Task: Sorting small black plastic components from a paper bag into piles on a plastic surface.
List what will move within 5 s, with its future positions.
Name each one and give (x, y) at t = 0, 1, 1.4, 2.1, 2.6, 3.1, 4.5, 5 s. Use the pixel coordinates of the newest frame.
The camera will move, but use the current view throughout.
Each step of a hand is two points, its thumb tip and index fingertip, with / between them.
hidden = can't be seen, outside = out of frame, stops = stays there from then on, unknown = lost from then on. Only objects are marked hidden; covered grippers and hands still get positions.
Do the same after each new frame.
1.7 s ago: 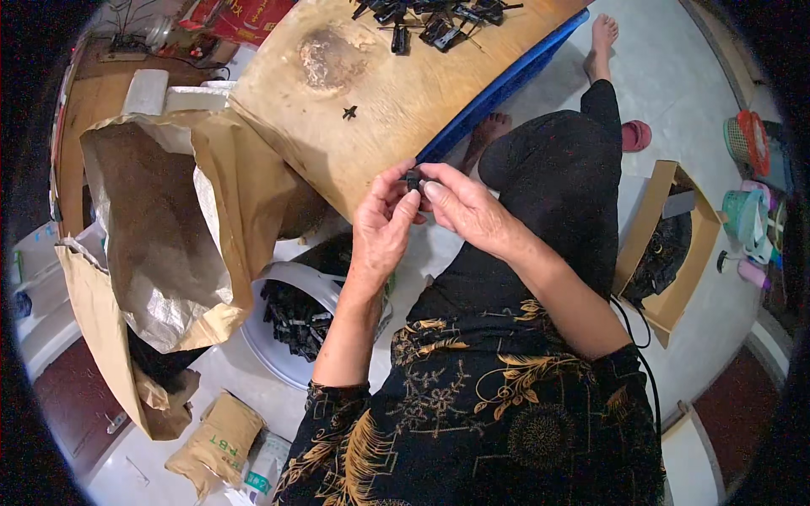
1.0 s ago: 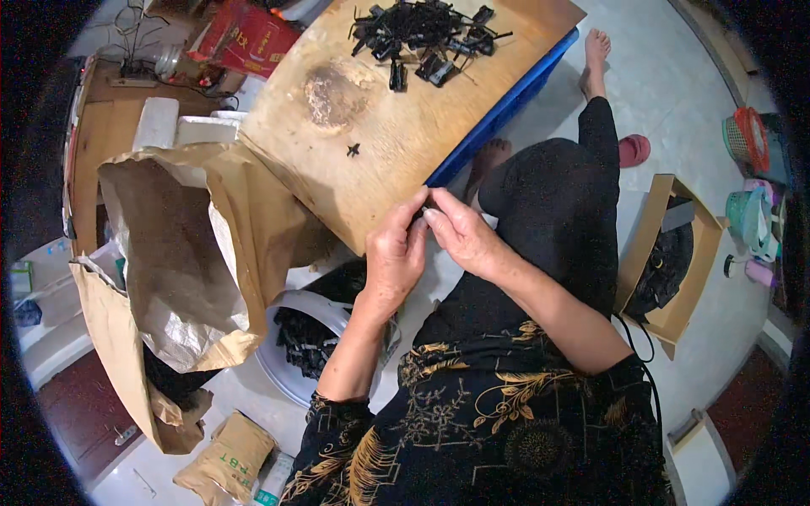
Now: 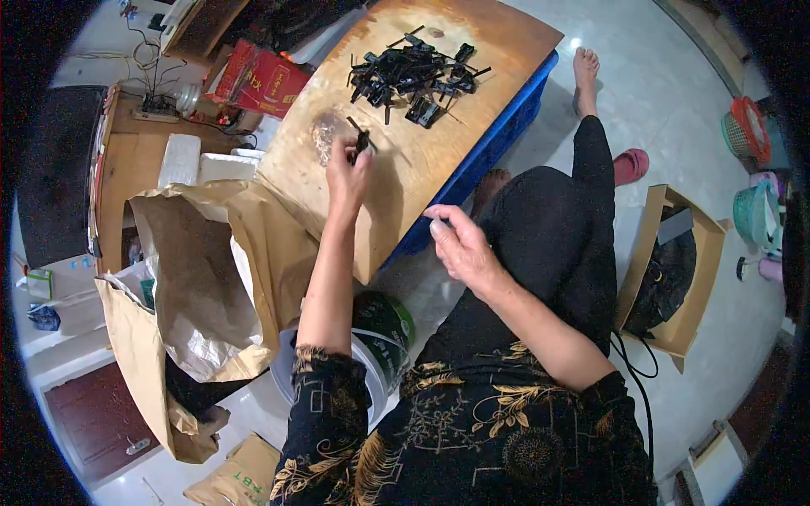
black plastic component: (362, 142) (419, 257) (419, 257) (419, 249) (418, 237) (413, 230) hidden hidden
left hand: (367, 154)/(356, 147) (409, 252)/(424, 229) (402, 252)/(415, 228) (426, 264)/(404, 221) (419, 252)/(412, 225) (418, 246)/(412, 221) (422, 272)/(417, 234) (414, 268)/(409, 237)
right hand: (433, 224)/(425, 218) (433, 231)/(438, 245) (425, 243)/(429, 251) (421, 239)/(421, 233) (429, 227)/(419, 230) (420, 234)/(409, 225) (423, 258)/(424, 257) (419, 251)/(418, 266)

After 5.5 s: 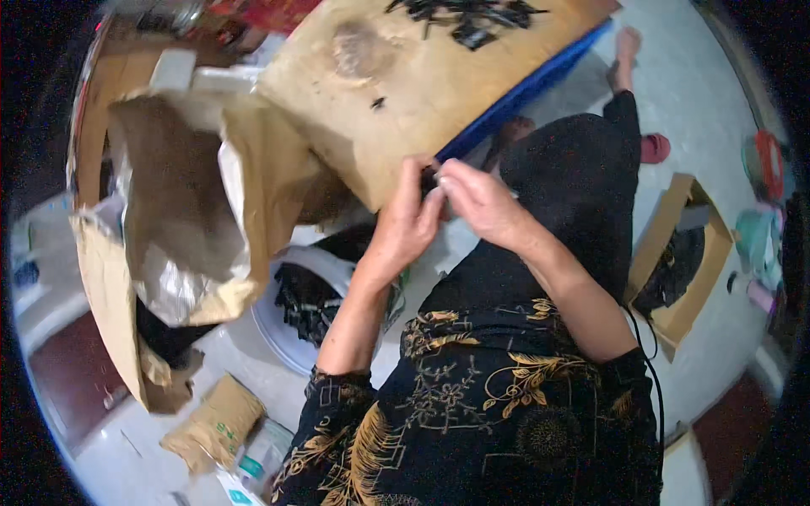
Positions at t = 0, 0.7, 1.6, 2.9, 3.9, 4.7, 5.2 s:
small metal trimming blade: hidden hidden hidden (452, 64) hidden hidden (470, 112)
black plastic component: hidden hidden hidden (446, 103) (423, 151) (436, 138) hidden
left hand: (447, 188)/(441, 166) (318, 258)/(298, 243) (307, 284)/(297, 272) (439, 111)/(434, 96) (441, 161)/(428, 140) (446, 145)/(430, 128) (413, 127)/(412, 105)
right hand: (450, 181)/(448, 184) (465, 153)/(463, 164) (468, 223)/(467, 215) (465, 63)/(459, 78) (448, 139)/(446, 147) (444, 137)/(450, 141) (456, 125)/(449, 130)

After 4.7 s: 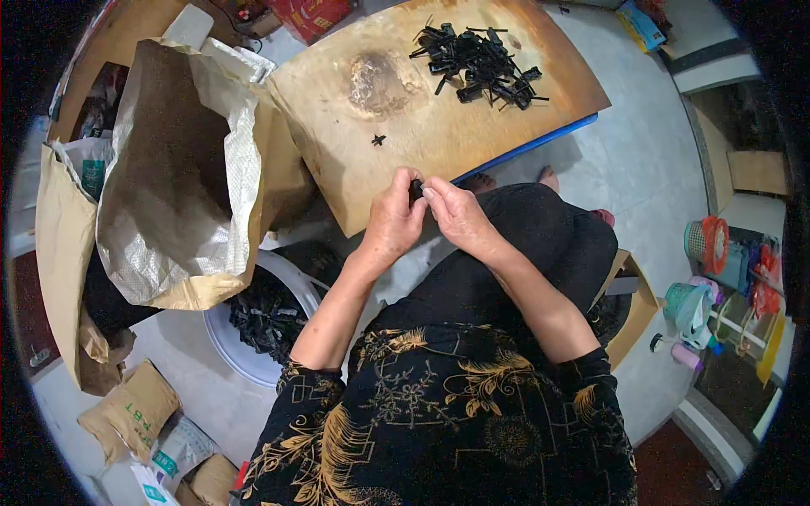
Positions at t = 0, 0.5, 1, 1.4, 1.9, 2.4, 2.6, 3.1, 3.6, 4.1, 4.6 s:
black plastic component: hidden (402, 179) (416, 178) (427, 177) (439, 176) (447, 170) (449, 170) (445, 145) hidden hidden hidden
black plastic component: (470, 94) (470, 94) (470, 94) (470, 94) (470, 94) (470, 94) (470, 94) (470, 94) (439, 100) (436, 197) (445, 219)
left hand: (423, 198)/(414, 181) (407, 181)/(408, 160) (423, 193)/(424, 173) (431, 196)/(438, 174) (437, 188)/(440, 164) (444, 184)/(447, 161) (446, 184)/(451, 159) (459, 126)/(457, 114) (444, 108)/(441, 101) (430, 202)/(442, 184) (436, 218)/(449, 206)
right hand: (425, 192)/(427, 195) (440, 186)/(432, 187) (425, 192)/(411, 188) (433, 187)/(425, 177) (456, 182)/(438, 177) (454, 178)/(439, 174) (454, 173)/(443, 172) (477, 164)/(462, 162) (478, 162)/(461, 161) (462, 170)/(448, 192) (455, 194)/(442, 207)

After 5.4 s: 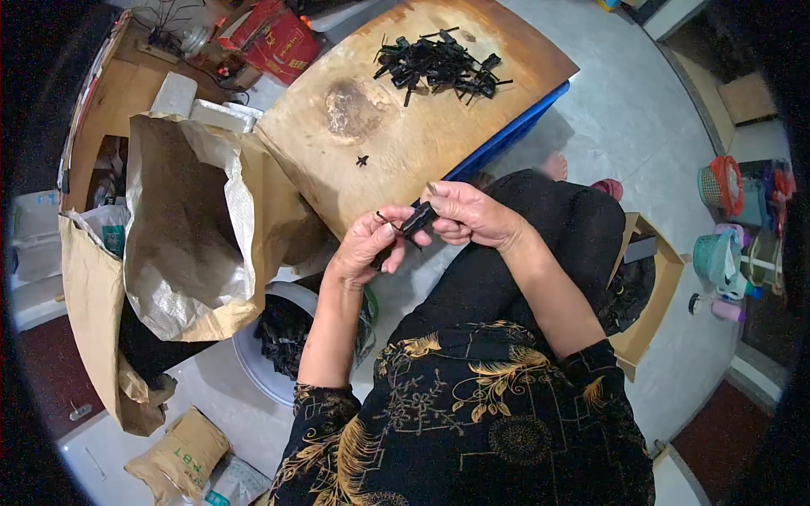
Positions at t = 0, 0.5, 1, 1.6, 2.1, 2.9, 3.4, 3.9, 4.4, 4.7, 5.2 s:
black plastic component: (418, 219) (416, 230) (404, 196) (409, 185) (411, 178) hidden hidden hidden hidden hidden hidden
black plastic component: hidden hidden hidden hidden hidden (414, 200) (404, 195) (401, 195) (331, 260) hidden hidden
pile of black plastic components: (438, 66) (438, 66) (438, 66) (438, 66) (438, 66) (438, 66) (438, 66) (438, 66) (438, 66) (438, 66) (459, 67)
left hand: (393, 226)/(413, 216) (410, 239)/(407, 234) (410, 209)/(402, 188) (415, 199)/(410, 178) (412, 191)/(406, 167) (411, 203)/(410, 178) (415, 210)/(408, 181) (410, 204)/(400, 185) (337, 268)/(326, 249) (286, 343)/(273, 327) (406, 113)/(400, 72)
right hand: (434, 199)/(430, 213) (424, 212)/(426, 222) (421, 187)/(405, 191) (417, 193)/(406, 188) (418, 181)/(406, 178) (423, 189)/(422, 194) (419, 189)/(418, 206) (412, 195)/(417, 203) (394, 227)/(399, 230) (389, 214)/(390, 213) (443, 159)/(436, 170)

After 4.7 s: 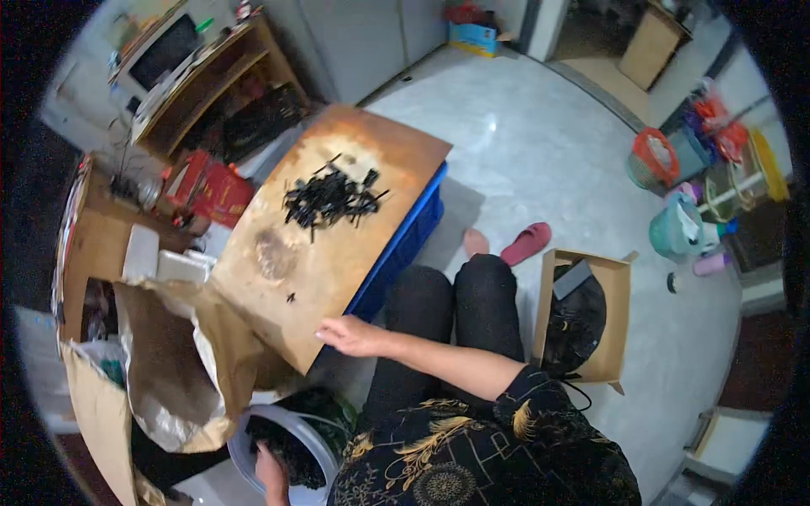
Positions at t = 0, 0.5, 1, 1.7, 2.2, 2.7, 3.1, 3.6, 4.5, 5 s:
small metal trimming blade: hidden hidden hidden (333, 274) (330, 278) (332, 287) (334, 294) (336, 305) stops
pile of black plastic components: (330, 199) (342, 197) (334, 207) (314, 231) stops
black plastic component: hidden hidden hidden hidden hidden (319, 283) (312, 295) (327, 322) (324, 315) (330, 310)
left hand: (277, 453)/(263, 441) (319, 245)/(304, 211) (316, 222)/(313, 200) (277, 250)/(277, 238) (252, 241)/(246, 237) (305, 277)/(305, 274) (308, 300)/(308, 297) (342, 333)/(325, 307) (330, 324)/(322, 305) (335, 318)/(324, 298)
right hand: (316, 337)/(321, 334) (343, 283)/(341, 293) (332, 278)/(335, 289) (327, 279)/(330, 290) (329, 285)/(332, 294) (322, 303)/(327, 294) (315, 313)/(320, 316) (328, 317)/(333, 322) (327, 316)/(324, 315) (334, 308)/(327, 308)

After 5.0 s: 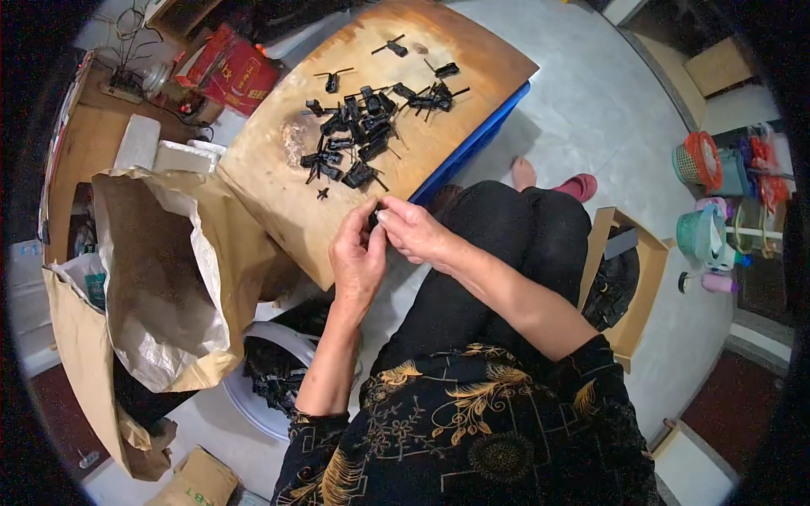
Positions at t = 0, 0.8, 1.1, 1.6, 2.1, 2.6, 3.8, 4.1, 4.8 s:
small metal trimming blade: (381, 213) (399, 208) (396, 214) (384, 223) (374, 231) (390, 195) (398, 188) (399, 196) (403, 196)
black plastic component: hidden (357, 223) (379, 236) (369, 238) (366, 232) hidden hidden hidden hidden
black plastic component: (357, 176) (357, 176) (357, 176) (357, 176) (357, 176) (357, 176) (355, 193) (360, 217) (387, 223)
left hand: (379, 228)/(370, 201) (351, 231)/(347, 204) (374, 242)/(374, 212) (385, 250)/(376, 220) (378, 242)/(368, 223) (361, 200)/(361, 204) (334, 209)/(335, 214) (350, 240)/(348, 242) (371, 254)/(356, 237)
right hand: (382, 216)/(370, 214) (389, 220)/(383, 224) (388, 227)/(388, 231) (380, 235)/(381, 246) (378, 233)/(379, 236) (391, 199)/(386, 206) (400, 190)/(386, 197) (400, 200)/(386, 214) (392, 212)/(393, 223)

